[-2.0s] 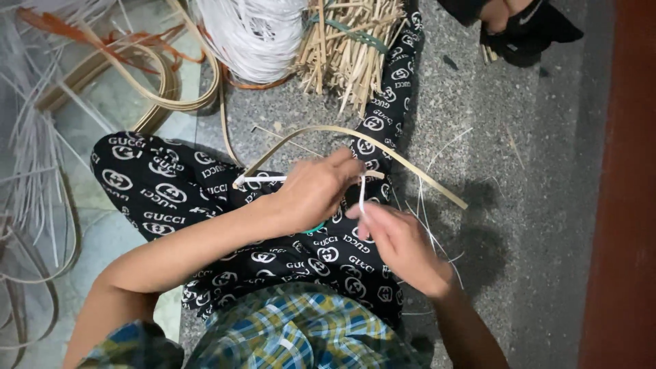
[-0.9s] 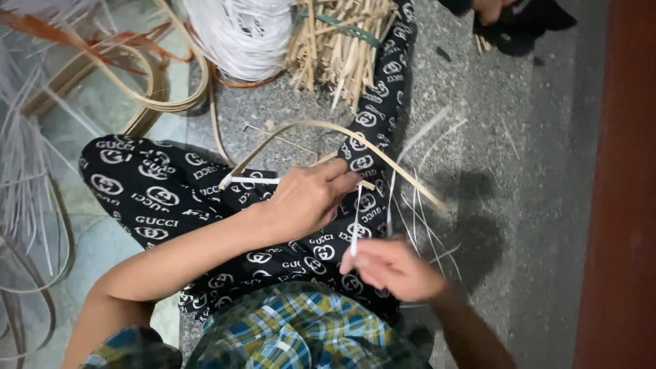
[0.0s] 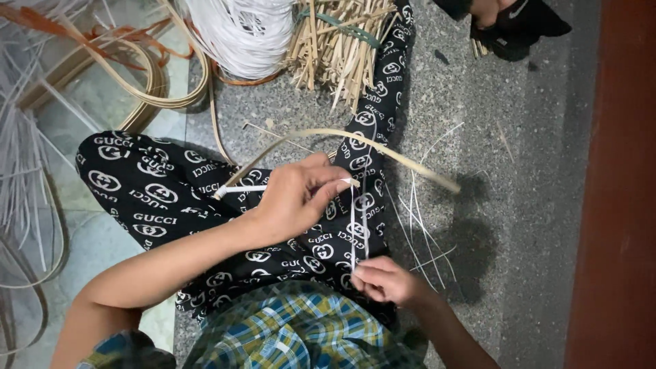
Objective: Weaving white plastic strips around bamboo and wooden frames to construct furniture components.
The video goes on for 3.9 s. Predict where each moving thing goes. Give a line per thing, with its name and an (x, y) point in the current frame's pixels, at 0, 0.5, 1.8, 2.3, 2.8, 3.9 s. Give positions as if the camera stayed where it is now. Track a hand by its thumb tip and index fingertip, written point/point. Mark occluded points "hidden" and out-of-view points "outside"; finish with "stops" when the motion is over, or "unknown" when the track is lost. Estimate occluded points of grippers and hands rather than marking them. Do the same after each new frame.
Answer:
bent bamboo frame: (328, 131) (313, 141) (292, 171) (173, 208) (118, 271) (101, 277)
white plastic strip: (353, 231) (391, 210) (411, 246) (335, 244) (294, 250) (289, 253)
left hand: (342, 188)/(348, 180) (355, 200)/(361, 200) (445, 143)/(457, 137) (330, 162)/(342, 154) (282, 208)/(289, 194) (279, 231)/(277, 220)
right hand: (363, 268)/(369, 289) (372, 215)/(367, 204) (452, 203)/(447, 194) (360, 193)/(355, 186) (302, 194)/(301, 190) (297, 191)/(298, 187)

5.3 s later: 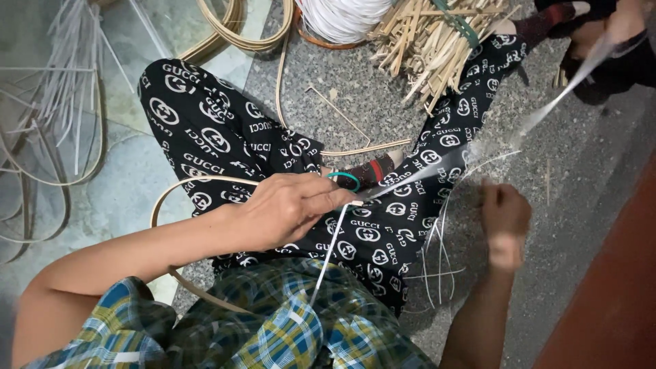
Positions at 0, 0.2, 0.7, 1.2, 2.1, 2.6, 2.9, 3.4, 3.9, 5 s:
bent bamboo frame: (155, 213) (155, 216) (162, 217) (166, 233) (163, 198) (161, 198) (156, 201) (170, 193) (184, 181) (204, 167)
white plastic strip: (334, 238) (334, 234) (323, 243) (336, 252) (346, 237) (345, 237) (341, 237) (347, 216) (351, 199) (341, 179)
left hand: (322, 213)/(352, 196) (327, 206)/(351, 194) (311, 232)/(332, 224) (320, 228)/(349, 218) (346, 201)/(352, 196) (334, 206)/(367, 191) (329, 201)/(358, 188) (338, 170)/(371, 156) (344, 139)/(368, 126) (341, 130)/(359, 117)
right hand: (484, 180)/(477, 194) (412, 192)/(413, 192) (341, 230)/(341, 227) (352, 223)/(357, 216) (368, 196)/(369, 202) (390, 182)/(379, 191) (381, 194)/(380, 207) (377, 166)/(381, 164) (377, 171)/(368, 159) (386, 174)/(386, 162)

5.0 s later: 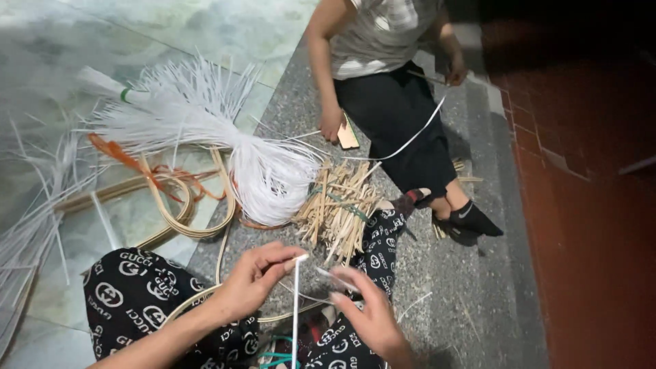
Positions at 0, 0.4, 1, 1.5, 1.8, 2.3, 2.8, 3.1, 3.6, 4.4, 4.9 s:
bent bamboo frame: (174, 316) (195, 321) (173, 335) outside outside outside outside outside outside outside outside
white plastic strip: (296, 307) (310, 313) (260, 214) (309, 288) (320, 306) (323, 305) (325, 310) (326, 311) (324, 316) (336, 311) (298, 268)
left hand: (291, 266)/(303, 255) (305, 275)/(317, 263) (234, 176)/(238, 164) (294, 233)/(302, 221) (307, 245)/(315, 233) (310, 248)/(320, 235) (312, 254)/(323, 242) (311, 254)/(322, 242) (313, 258)/(325, 245) (325, 272)/(333, 264) (319, 269)/(332, 259)
right hand: (331, 296)/(330, 286) (326, 272)/(325, 266) (447, 328)/(439, 320) (436, 280)/(430, 276) (361, 260)/(356, 250) (346, 252)/(344, 245) (342, 250)/(344, 248) (348, 254)/(350, 254) (339, 254)/(339, 253) (370, 225)/(361, 228) (350, 276)/(346, 264)

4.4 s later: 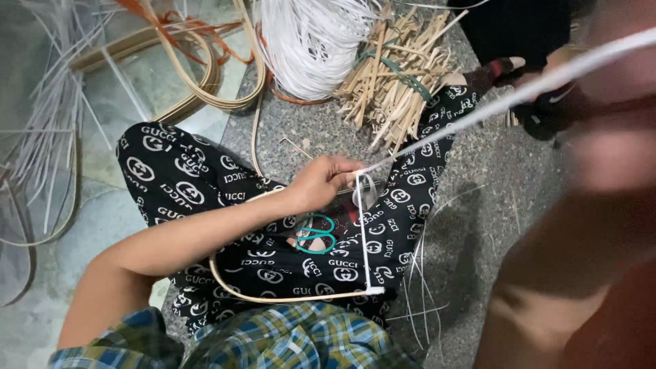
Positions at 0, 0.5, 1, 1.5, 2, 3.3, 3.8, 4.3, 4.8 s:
bent bamboo frame: (213, 262) (181, 278) (201, 308) (183, 314) (187, 311) (165, 299) (234, 185) (197, 99) (195, 80)
white plastic strip: (363, 225) (323, 173) (340, 214) (332, 213) (346, 250) (334, 262) (378, 123) (300, 133) (199, 8)
left hand: (353, 179)/(363, 171) (348, 177)/(363, 167) (345, 174)/(364, 169) (347, 177)/(368, 170) (355, 197)/(373, 186) (356, 246)/(382, 243) (292, 98)/(316, 86) (281, 77)/(285, 73) (264, 79)/(268, 43)
right hand: (431, 135)/(415, 137) (384, 189)/(381, 175) (393, 170)/(389, 171) (390, 201)/(388, 204) (395, 217)/(388, 223) (308, 104)/(320, 105) (505, 134)/(480, 150) (364, 227)/(363, 229) (315, 243)/(315, 219)

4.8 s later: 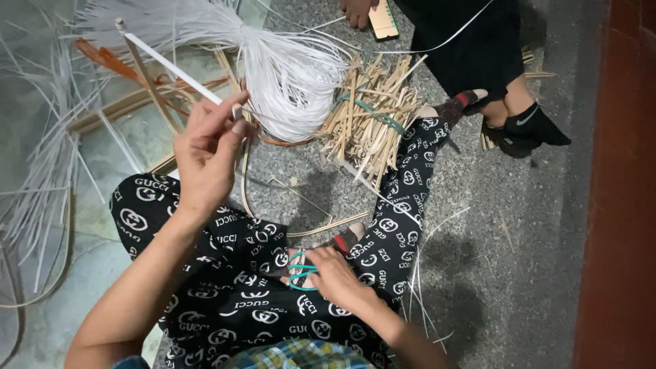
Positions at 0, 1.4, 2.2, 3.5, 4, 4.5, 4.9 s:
bent bamboo frame: (179, 133) (241, 99) outside hidden hidden hidden hidden
white plastic strip: (179, 74) (285, 111) outside hidden hidden hidden hidden
teal-handled scissors: (301, 271) (321, 234) (329, 231) (327, 191) stops
long curved bamboo strip: (245, 195) (245, 195) (245, 195) (258, 207) (262, 141) (309, 128) (310, 132)
white plastic strip offcut: hidden (366, 178) (366, 178) (356, 165) (375, 193) (445, 218) (437, 211)
left hand: (242, 126)/(243, 95) (291, 189)/(296, 179) (1, 222)/(3, 205) (319, 240)/(320, 231) (281, 204)/(291, 174) (296, 203)/(296, 167) (282, 209)/(288, 184)
right hand: (311, 274)/(308, 250) (311, 240)/(309, 231) (327, 233)/(329, 228) (393, 200)/(393, 193) (428, 257)/(420, 249) (427, 233)/(428, 225) (399, 176)/(399, 171)

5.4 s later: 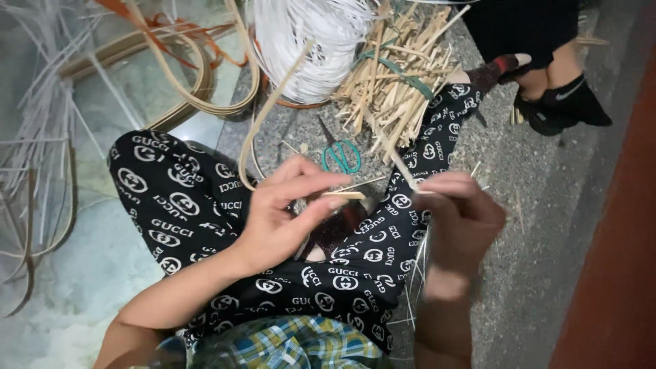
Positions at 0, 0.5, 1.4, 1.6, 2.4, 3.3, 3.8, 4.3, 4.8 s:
long curved bamboo strip: (244, 169) (231, 175) (195, 168) (168, 141) (124, 138) (200, 176) (236, 98) (227, 151) (255, 117)
short bamboo stick: (398, 162) (327, 153) (293, 159) (275, 209) (234, 182) (279, 183) (313, 184) (346, 184) (305, 160)
white plastic strip: hidden hidden hidden hidden (345, 29) (360, 166) (339, 189) (420, 256) (436, 244)
left hand: (335, 205)/(344, 180) (334, 209)/(343, 190) (325, 231)/(331, 205) (313, 230)/(316, 220) (273, 187)/(277, 180) (295, 191)/(303, 183) (231, 142)/(238, 130) (346, 188)/(356, 182) (306, 169)/(311, 160)
right hand: (425, 184)/(426, 187) (370, 197)/(359, 186) (350, 220)/(352, 220) (333, 225)/(338, 225) (339, 27)/(342, 23) (369, 214)/(370, 214) (461, 252)/(451, 250) (483, 282)/(479, 279) (447, 213)/(445, 207)

